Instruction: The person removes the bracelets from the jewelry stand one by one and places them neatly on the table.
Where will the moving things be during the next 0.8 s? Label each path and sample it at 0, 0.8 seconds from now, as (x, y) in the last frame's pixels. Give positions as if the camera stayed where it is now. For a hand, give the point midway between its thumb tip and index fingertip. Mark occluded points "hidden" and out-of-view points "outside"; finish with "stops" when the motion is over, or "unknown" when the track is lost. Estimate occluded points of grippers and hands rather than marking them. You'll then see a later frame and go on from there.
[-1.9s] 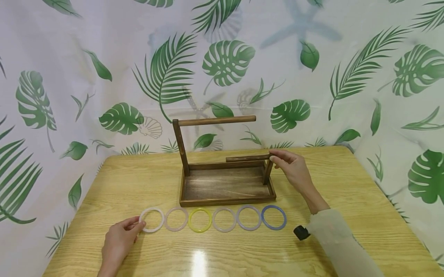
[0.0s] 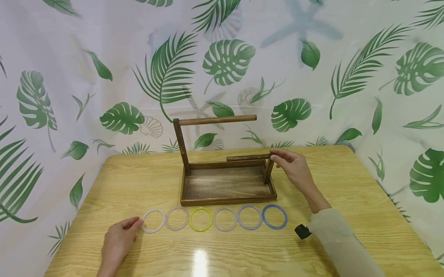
left hand: (154, 213) (148, 199)

